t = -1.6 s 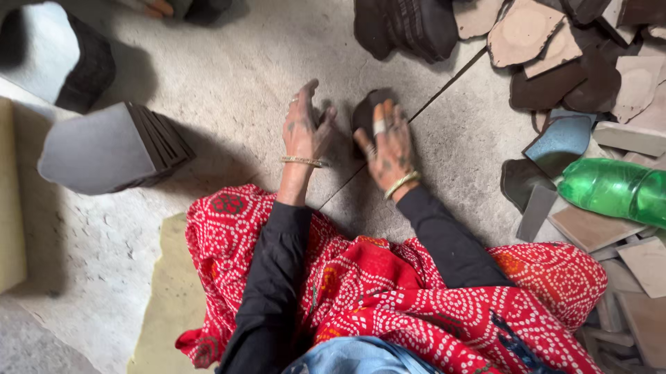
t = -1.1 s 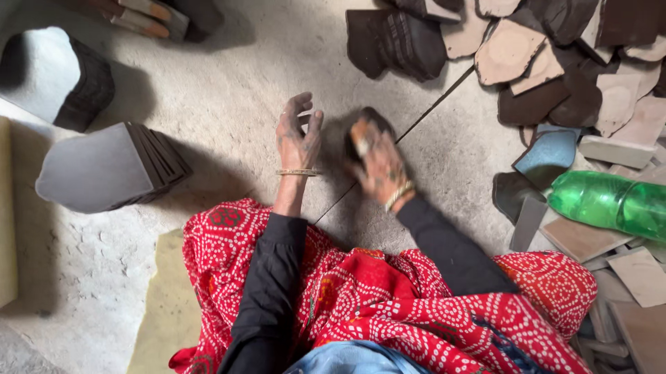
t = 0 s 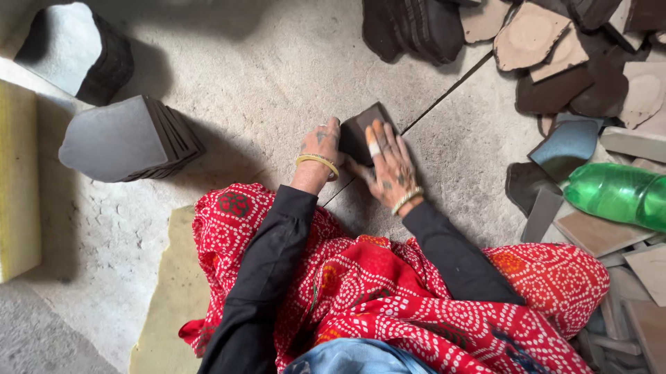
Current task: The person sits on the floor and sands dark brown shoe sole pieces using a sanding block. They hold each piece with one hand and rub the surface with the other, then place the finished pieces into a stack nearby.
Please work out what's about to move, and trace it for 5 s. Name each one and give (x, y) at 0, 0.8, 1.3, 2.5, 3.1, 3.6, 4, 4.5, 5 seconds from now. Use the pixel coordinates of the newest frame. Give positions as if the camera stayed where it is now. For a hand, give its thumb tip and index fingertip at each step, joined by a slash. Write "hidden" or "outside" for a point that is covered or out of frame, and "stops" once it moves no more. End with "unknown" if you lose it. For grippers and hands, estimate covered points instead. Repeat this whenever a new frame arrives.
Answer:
dark brown sole piece: (361, 133) (366, 131) (357, 158) (355, 175) (369, 178) (358, 181) (377, 160) (401, 163) (408, 168)
flat rectangular sanding block: (377, 127) (392, 112) (364, 136) (363, 156) (382, 154) (356, 176) (384, 154) (398, 148) (409, 144)
left hand: (344, 157)/(332, 123) (359, 153)/(354, 103) (364, 166)/(358, 156) (358, 172)/(355, 159) (372, 193)/(369, 161) (357, 188)/(351, 178) (378, 165)/(381, 144) (402, 172)/(395, 144) (428, 176)/(419, 154)
right hand: (354, 162)/(369, 121) (381, 134)/(394, 110) (384, 163)/(380, 142) (391, 186)/(385, 163) (391, 180)/(392, 157) (390, 202)/(374, 178) (392, 174)/(392, 150) (405, 160)/(407, 138) (407, 143)/(412, 133)

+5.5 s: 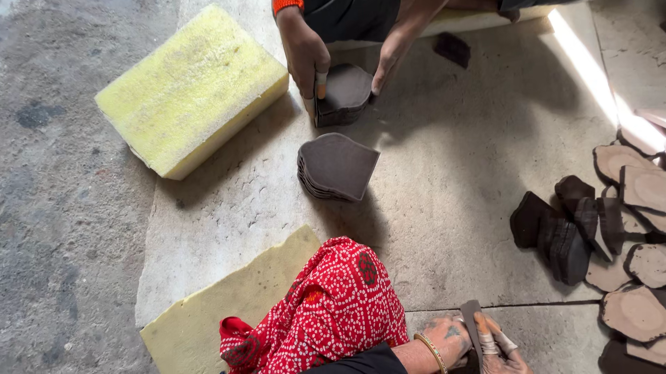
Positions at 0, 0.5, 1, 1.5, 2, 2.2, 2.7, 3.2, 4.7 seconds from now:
dark brown sole piece: (459, 340) (462, 349) (483, 335) (499, 341) (488, 343) (483, 330) (444, 311) (420, 318) (437, 307)
flat rectangular sanding block: (475, 323) (476, 327) (493, 316) (505, 316) (501, 317) (498, 307) (488, 300) (450, 294) (464, 282)
left hand: (468, 359)/(468, 330) (466, 368)/(460, 337) (476, 351)/(478, 326) (496, 354)/(496, 334) (485, 357)/(490, 333) (473, 345)/(482, 318) (430, 326)/(451, 300) (418, 327)/(431, 303) (420, 323)/(443, 294)
right hand: (478, 319)/(482, 316) (479, 325)/(490, 322) (498, 313)/(502, 317) (509, 308)/(511, 317) (508, 315)/(516, 322) (501, 308)/(502, 308) (488, 308)/(493, 309) (458, 298)/(469, 295) (471, 283)/(474, 282)

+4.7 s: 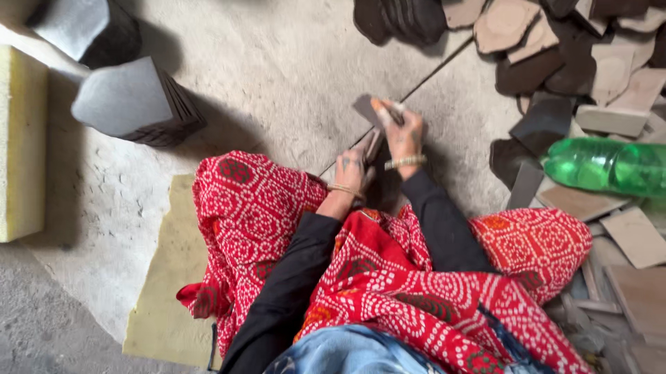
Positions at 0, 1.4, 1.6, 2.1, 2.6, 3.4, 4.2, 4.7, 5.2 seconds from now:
dark brown sole piece: (373, 149) (369, 156) (367, 157) (362, 165) (363, 167) (367, 159) (364, 162) (363, 164) (360, 168)
flat rectangular sanding block: (371, 112) (371, 127) (364, 127) (357, 134) (356, 142) (361, 123) (354, 138) stops
left hand: (370, 171)/(369, 135) (358, 180)/(366, 142) (361, 178)/(370, 144) (364, 178)/(371, 160) (367, 182)/(368, 148) (368, 165)/(367, 136) (367, 173)/(366, 148) (359, 179)/(359, 140) (365, 168)/(356, 161)
right hand: (375, 108)/(380, 105) (376, 125)/(378, 118) (375, 121)/(379, 116) (370, 134)/(375, 123) (369, 132)/(376, 123) (368, 125)/(372, 114) (368, 133)/(369, 130) (374, 128)/(370, 131) (364, 129)/(363, 134)

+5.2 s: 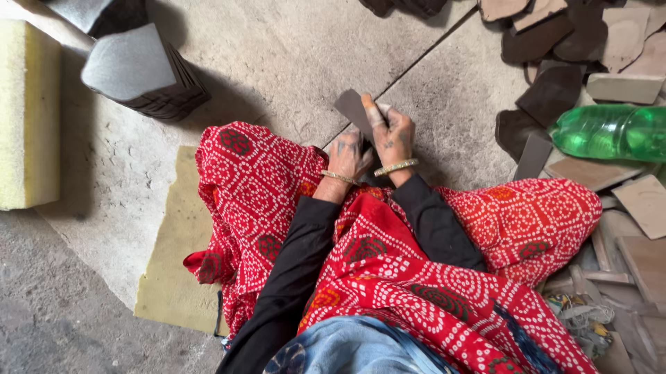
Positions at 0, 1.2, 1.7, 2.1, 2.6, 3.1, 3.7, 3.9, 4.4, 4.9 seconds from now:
dark brown sole piece: (365, 149) (366, 146) (371, 146) (368, 152) (385, 150) (377, 142) (372, 147) (365, 158) (371, 150) (371, 153)
flat rectangular sanding block: (357, 112) (376, 114) (378, 110) (380, 113) (388, 111) (381, 100) (377, 114) (365, 120) (405, 114) (387, 108)
left hand: (370, 148)/(361, 141) (364, 154)/(367, 125) (374, 155)/(370, 131) (375, 164)/(380, 144) (380, 156)/(380, 134) (383, 151)/(384, 132) (362, 163)/(374, 130) (361, 169)/(367, 146) (371, 163)/(376, 135) (364, 169)/(372, 134)
right hand: (367, 104)/(367, 111) (383, 121)/(388, 112) (385, 113)/(393, 107) (388, 119)/(391, 112) (398, 105)/(393, 121) (395, 90)/(390, 103) (387, 110)/(385, 125) (378, 121)/(384, 119) (404, 119)/(404, 123) (381, 114)/(387, 117)

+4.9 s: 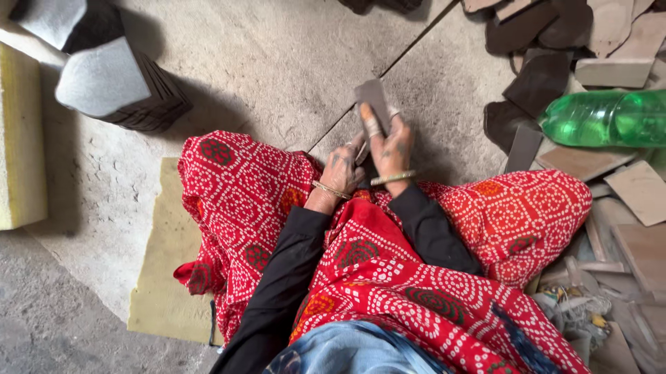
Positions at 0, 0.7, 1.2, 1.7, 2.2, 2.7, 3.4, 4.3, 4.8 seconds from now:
flat rectangular sanding block: (374, 106) (379, 101) (364, 113) (352, 119) (371, 101) (381, 115) (360, 115) (370, 104) (370, 102)
left hand: (356, 168)/(362, 133) (358, 167)/(363, 125) (360, 167)/(361, 138) (359, 167)/(367, 140) (356, 170)/(362, 126) (357, 166)/(361, 127) (361, 168)/(361, 143) (359, 168)/(365, 126) (368, 160)/(372, 122)
right hand: (368, 113)/(374, 115) (372, 104)/(377, 102) (368, 115)/(373, 114) (360, 121)/(359, 117) (366, 114)/(378, 110) (383, 121)/(385, 125) (359, 118)/(363, 117) (376, 113)/(383, 109) (374, 119)/(377, 113)

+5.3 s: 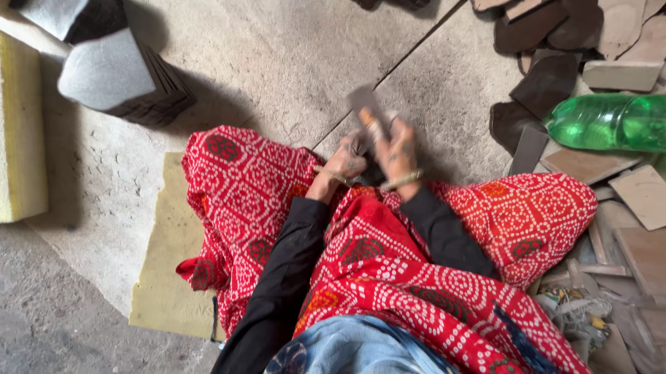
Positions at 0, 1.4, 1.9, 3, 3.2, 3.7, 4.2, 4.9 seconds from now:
dark brown sole piece: (363, 152) (346, 110) (355, 106) (344, 101) (350, 105) (335, 110) (332, 96) (333, 98)
flat rectangular sanding block: (367, 111) (321, 135) (327, 90) (321, 98) (312, 116) (342, 76) (314, 116) (316, 121)
left hand: (365, 161)/(377, 126) (298, 102)/(338, 76) (308, 101)/(335, 69) (281, 101)/(336, 69) (284, 99)/(335, 67) (282, 100)/(332, 71) (273, 100)/(325, 63) (276, 98)/(329, 62)
right hand: (374, 123)/(376, 120) (332, 162)/(333, 126) (320, 147)/(333, 101) (312, 155)/(329, 97) (305, 169)/(318, 106) (321, 129)/(347, 74) (321, 150)/(326, 94) (327, 147)/(320, 100)

